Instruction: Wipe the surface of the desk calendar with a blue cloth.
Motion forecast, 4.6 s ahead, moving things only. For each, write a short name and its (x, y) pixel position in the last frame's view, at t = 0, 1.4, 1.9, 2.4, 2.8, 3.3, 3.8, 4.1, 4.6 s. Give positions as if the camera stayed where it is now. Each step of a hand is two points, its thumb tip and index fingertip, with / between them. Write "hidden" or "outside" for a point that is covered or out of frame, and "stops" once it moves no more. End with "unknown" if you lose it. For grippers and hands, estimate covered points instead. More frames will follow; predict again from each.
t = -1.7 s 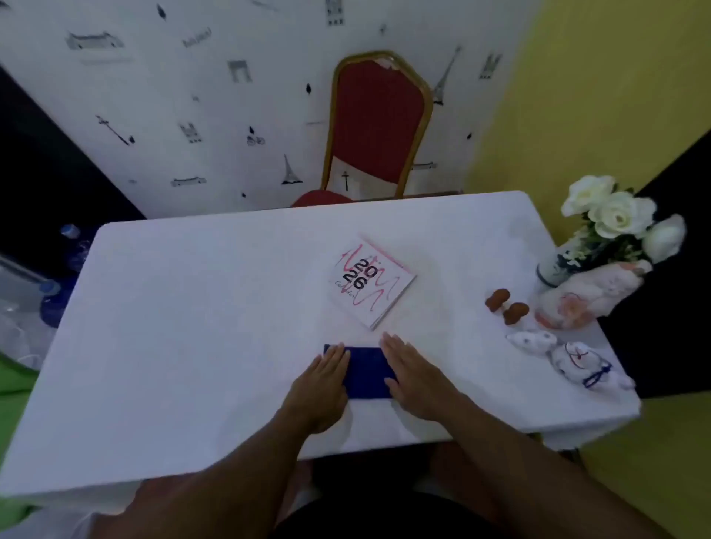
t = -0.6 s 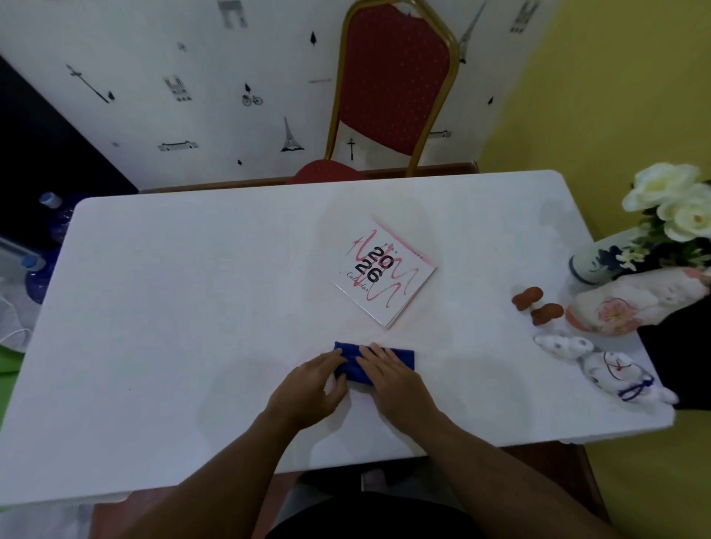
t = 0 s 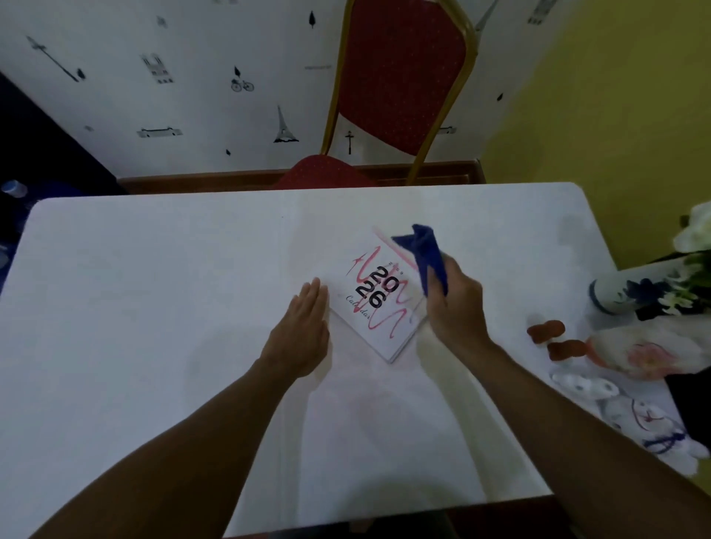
blue cloth: (427, 258) (374, 315) (395, 295) (393, 277) (388, 305) (395, 318) (393, 285) (383, 290) (401, 292)
right hand: (429, 266)/(426, 250) (370, 334)/(350, 313) (415, 296)/(396, 270) (378, 294)/(375, 262) (371, 325)/(364, 298) (406, 322)/(393, 314) (373, 297)/(383, 264) (369, 299)/(368, 272) (386, 299)/(391, 270)

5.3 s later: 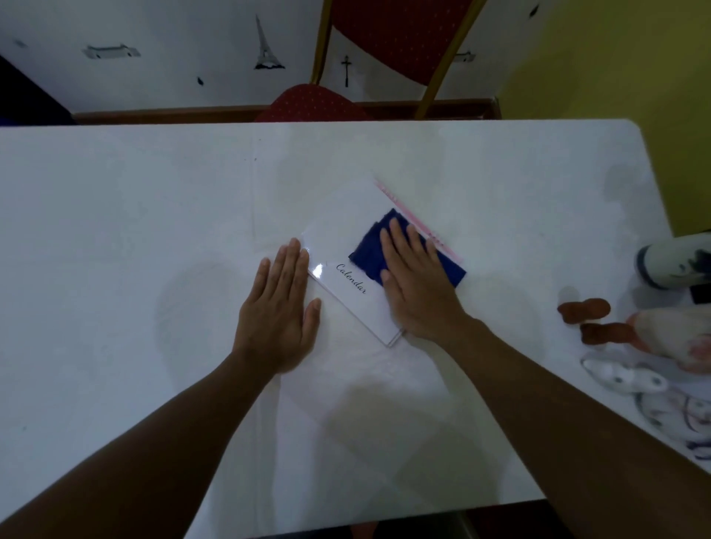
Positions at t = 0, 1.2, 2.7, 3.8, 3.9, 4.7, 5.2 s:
blue cloth: (405, 258) (370, 260) (406, 287) (374, 235) (370, 252) (382, 269) (367, 280)
right hand: (389, 271)/(390, 234) (355, 278)/(336, 246) (393, 295)/(371, 266) (343, 258)/(346, 214) (345, 278)/(339, 239) (391, 251)/(388, 213) (354, 290)/(342, 253)

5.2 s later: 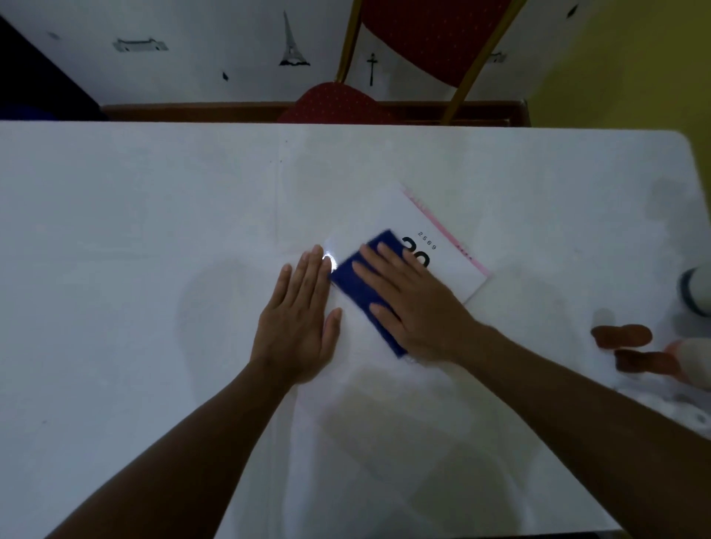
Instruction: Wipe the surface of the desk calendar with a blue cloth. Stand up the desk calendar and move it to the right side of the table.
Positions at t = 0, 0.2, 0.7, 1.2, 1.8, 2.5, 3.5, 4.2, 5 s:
blue cloth: (390, 291) (437, 293) (411, 316) (394, 286) (417, 346) (409, 419) (410, 431) stops
white 2026 desk calendar: (405, 266) (405, 266) (405, 266) (405, 266) (405, 266) (405, 266) (405, 266) (402, 275) (440, 263)
left hand: (335, 306)/(322, 259) (335, 306)/(320, 258) (334, 306)/(321, 259) (335, 306)/(322, 259) (388, 312)/(409, 278) (381, 468)/(384, 410) (364, 310)/(356, 266) (362, 262)/(334, 226) (368, 247)/(368, 252)
right hand: (377, 302)/(366, 262) (433, 299)/(414, 265) (409, 320)/(391, 282) (377, 300)/(363, 257) (441, 327)/(454, 327) (455, 475)/(446, 460) (451, 343)/(464, 317) (456, 318)/(456, 300) (487, 320)/(535, 278)

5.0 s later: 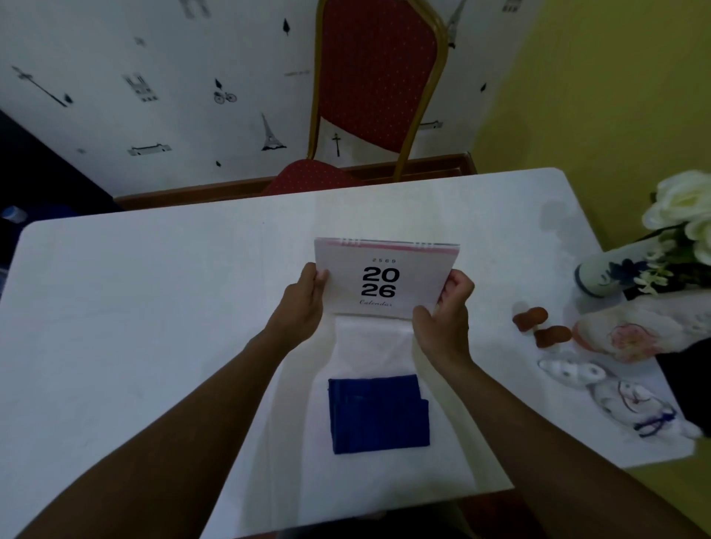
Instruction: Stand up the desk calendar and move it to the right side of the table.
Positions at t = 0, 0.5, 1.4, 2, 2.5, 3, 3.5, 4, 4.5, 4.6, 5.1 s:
white 2026 desk calendar: (382, 279) (382, 285) (383, 287) (382, 285) (414, 267) (527, 240) (534, 248) (539, 253) (554, 261) (555, 261) (561, 263)
left hand: (325, 272)/(329, 277) (318, 306)/(329, 279) (304, 322)/(326, 280) (338, 323)/(327, 257) (385, 287)/(371, 223) (480, 252)/(480, 193) (479, 260)/(472, 200) (471, 271)/(484, 218) (485, 274)/(498, 222) (486, 275)/(498, 223) (478, 264)/(470, 222)
right hand: (419, 314)/(442, 278) (425, 329)/(428, 293) (442, 329)/(432, 292) (441, 320)/(453, 268) (462, 303)/(479, 246) (568, 288)/(596, 238) (570, 298)/(604, 263) (564, 317)/(589, 277) (573, 321)/(613, 288) (575, 323)/(616, 289) (575, 325)/(616, 296)

